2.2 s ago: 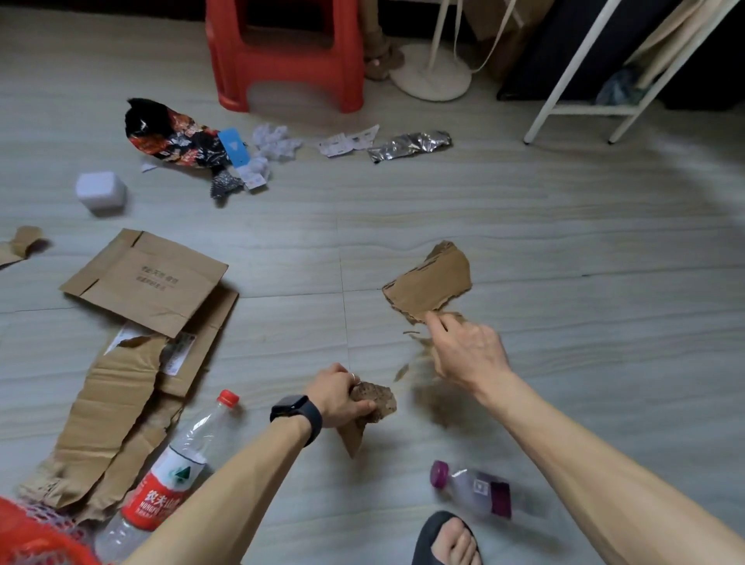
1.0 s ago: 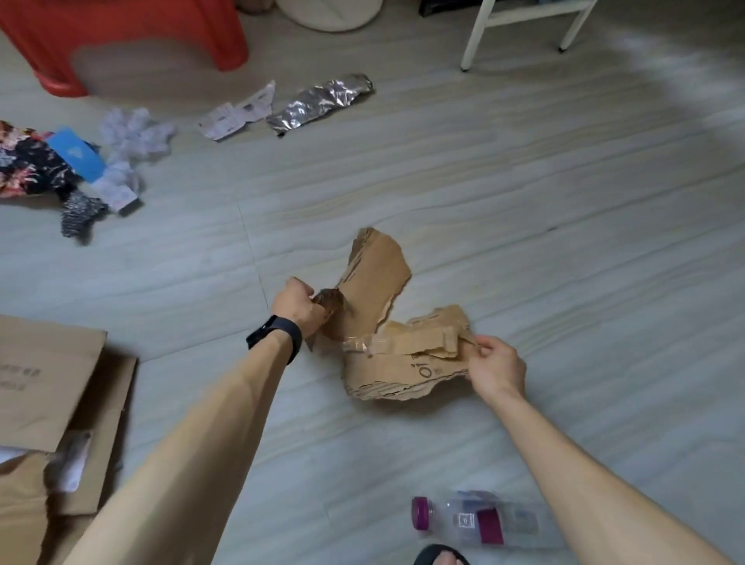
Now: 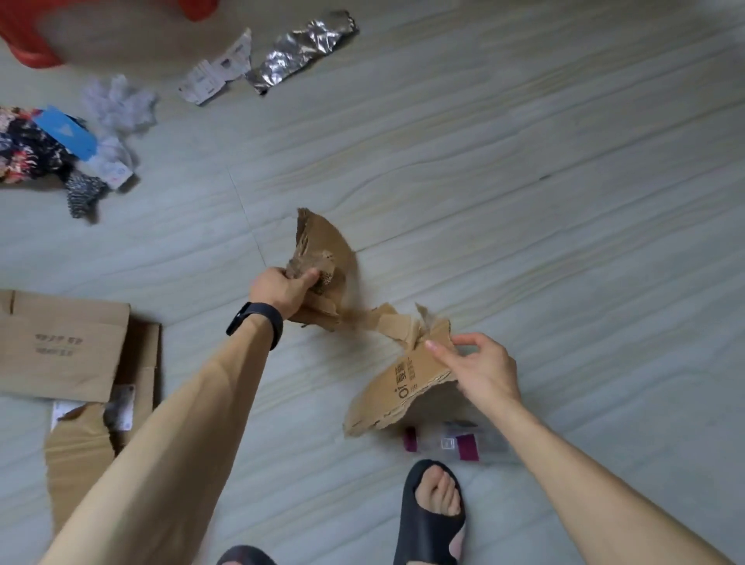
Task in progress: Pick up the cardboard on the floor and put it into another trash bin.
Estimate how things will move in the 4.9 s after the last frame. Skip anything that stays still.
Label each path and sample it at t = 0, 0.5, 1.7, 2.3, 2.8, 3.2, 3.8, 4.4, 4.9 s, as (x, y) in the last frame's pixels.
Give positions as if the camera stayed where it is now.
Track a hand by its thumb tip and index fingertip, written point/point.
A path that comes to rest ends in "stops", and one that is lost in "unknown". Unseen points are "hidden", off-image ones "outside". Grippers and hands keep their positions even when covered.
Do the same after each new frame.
small corrugated cardboard scrap: (314, 269) outside hidden hidden hidden hidden hidden hidden hidden
plain torn cardboard piece: (324, 262) (20, 390) hidden hidden hidden outside outside outside outside
torn cardboard piece with black logo: (402, 382) (298, 482) hidden hidden hidden hidden outside outside outside
strip of brown packing tape: (390, 323) (367, 330) stops
left hand: (318, 269)/(304, 286) outside unknown
right hand: (427, 340)/(450, 340) (227, 515)/(350, 402) unknown

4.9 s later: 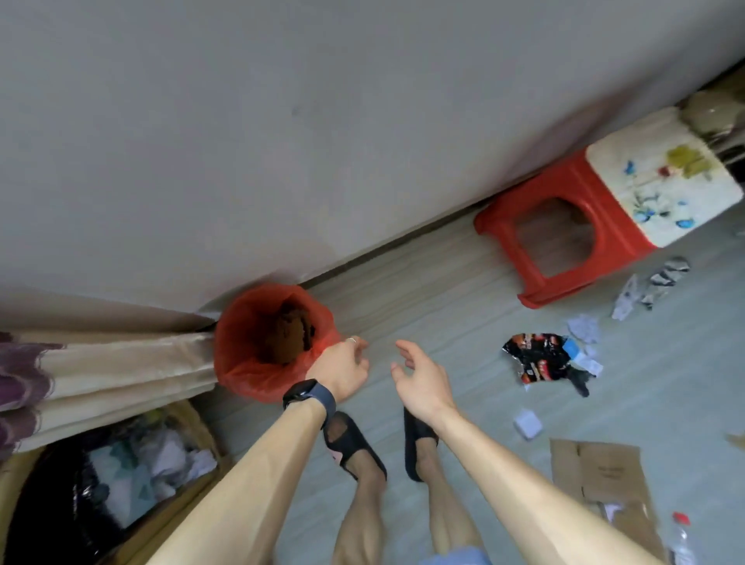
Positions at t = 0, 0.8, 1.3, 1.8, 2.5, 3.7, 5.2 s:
flattened cardboard box with printed text: (598, 472) (598, 472) (598, 472) (598, 472) (607, 467) (435, 523) (257, 330)
long creased cardboard strip: hidden (646, 552) (646, 552) (646, 552) (630, 553) (580, 512) (353, 340)
left hand: (364, 357)/(365, 343) (639, 539)/(625, 508) outside/(667, 538) (613, 528)/(623, 487) (611, 480)/(604, 474) outside (237, 350)/(224, 347)
right hand: (393, 364)/(394, 342) outside outside (644, 555)/(670, 549) (655, 554)/outside (666, 544)/outside (367, 359)/(364, 347)

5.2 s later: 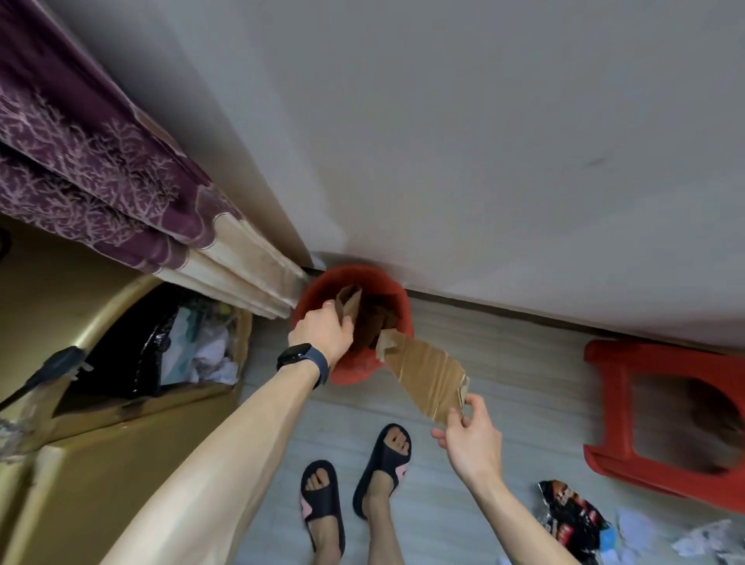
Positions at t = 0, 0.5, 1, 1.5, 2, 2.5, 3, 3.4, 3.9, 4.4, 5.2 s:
flattened cardboard box with printed text: (348, 305) (368, 327) stops
long creased cardboard strip: (426, 374) (403, 357) (348, 322) stops
left hand: (346, 317)/(333, 306) (342, 374)/(339, 363) (314, 375)/(315, 361) (426, 477)/(432, 456) outside outside outside outside outside outside outside
right hand: (451, 409)/(453, 395) (422, 381)/(426, 371) (381, 383)/(388, 370) (501, 545)/(496, 525) outside outside outside outside outside outside outside

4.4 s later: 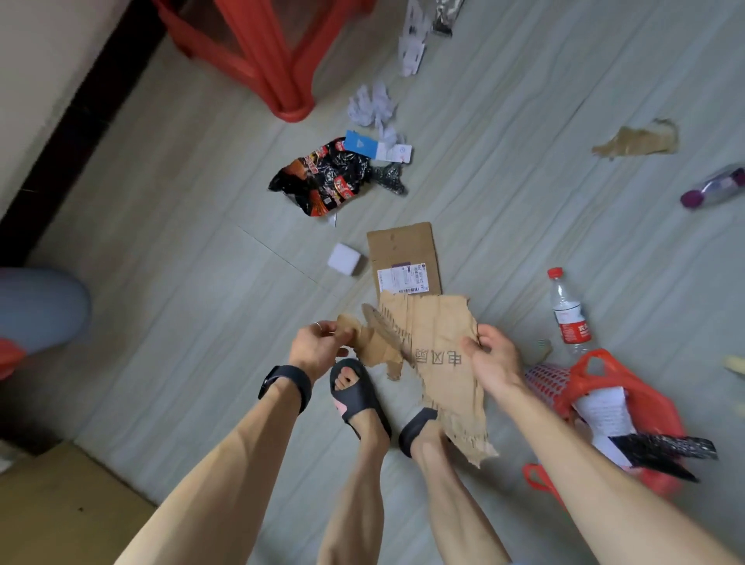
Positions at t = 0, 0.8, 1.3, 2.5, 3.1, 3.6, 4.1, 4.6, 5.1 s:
flat cardboard with white shipping label: (404, 262) (404, 262) (404, 262) (404, 262) (404, 262) (408, 266) (356, 278) (64, 293) outside
tapered torn cardboard with Chinese characters: (440, 361) (178, 368) outside outside stops
small brown cardboard scrap: (361, 338) outside outside outside hidden hidden hidden hidden hidden
pointed brown cardboard scrap: (414, 345) (392, 340) (392, 340) (392, 340) (392, 340) (386, 352) (277, 305) outside outside
left hand: (350, 330)/(344, 335) outside outside (196, 373)/(203, 360) (367, 352)/(377, 319) (367, 341)/(376, 326) (261, 321)/(255, 319) outside outside
right hand: (462, 339)/(465, 333) (109, 357)/(126, 343) outside (243, 338)/(261, 326) (414, 292)/(446, 283) (420, 293)/(433, 293) (370, 297)/(375, 296) (21, 317)/(30, 307) outside

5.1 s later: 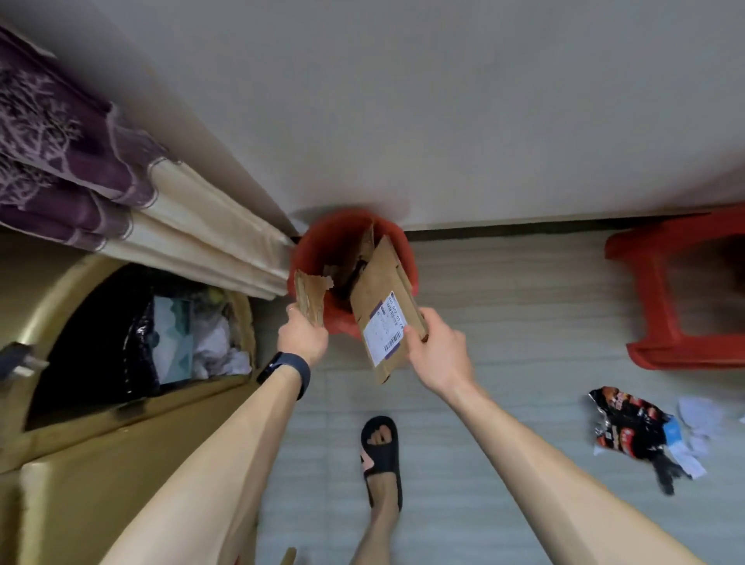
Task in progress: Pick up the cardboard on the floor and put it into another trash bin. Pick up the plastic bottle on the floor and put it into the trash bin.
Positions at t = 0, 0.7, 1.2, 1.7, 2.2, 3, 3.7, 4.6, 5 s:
flat cardboard with white shipping label: (387, 309) (350, 272) (350, 272) hidden hidden hidden hidden hidden hidden
pointed brown cardboard scrap: (311, 296) (333, 272) (333, 272) hidden hidden hidden hidden hidden hidden
left hand: (313, 327)/(300, 313) (340, 321)/(339, 303) (533, 460)/(529, 433) outside outside outside outside outside outside
right hand: (410, 326)/(406, 313) (401, 312)/(403, 296) (597, 521)/(592, 497) outside outside outside outside outside outside

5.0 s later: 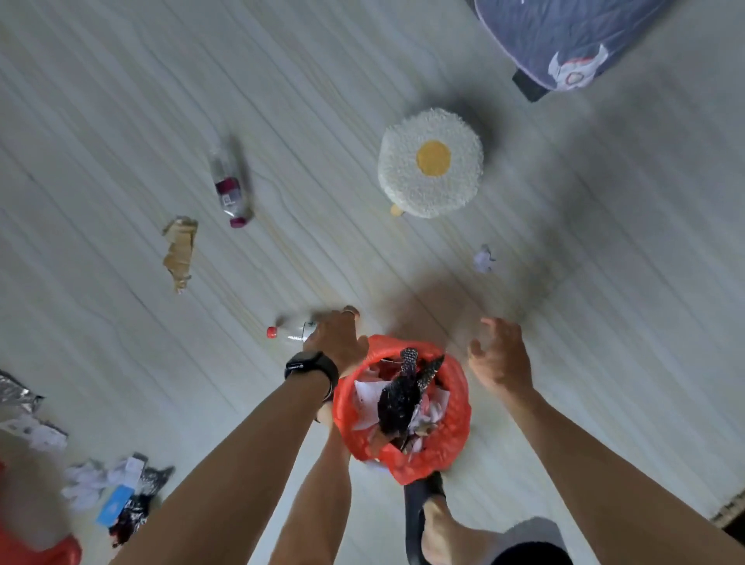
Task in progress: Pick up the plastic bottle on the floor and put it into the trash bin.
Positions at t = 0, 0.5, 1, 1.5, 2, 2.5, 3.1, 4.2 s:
small greenish scrap: (439, 405) (431, 404) (424, 403) hidden hidden hidden hidden hidden
small crumpled white paper: (483, 259) (483, 259) (442, 281) (387, 371) hidden hidden hidden hidden
plastic bottle with red cap and label: (300, 333) (300, 333) (300, 333) (300, 333) (300, 333) (300, 333) (300, 333) outside
plastic bottle with purple cap and label: (229, 191) (229, 191) (229, 191) (229, 191) (229, 191) (229, 191) (229, 191) (70, 563)
left hand: (363, 331)/(355, 313) (383, 273)/(376, 257) (383, 285)/(377, 272) (325, 359)/(323, 362) (237, 362)/(231, 350) (216, 337)/(204, 344) (290, 295)/(279, 319) outside
right hand: (473, 342)/(483, 324) (474, 262)/(477, 248) (447, 278)/(444, 281) (391, 369)/(387, 367) (284, 320)/(286, 321) (212, 223)/(206, 203) (250, 187)/(216, 190) outside

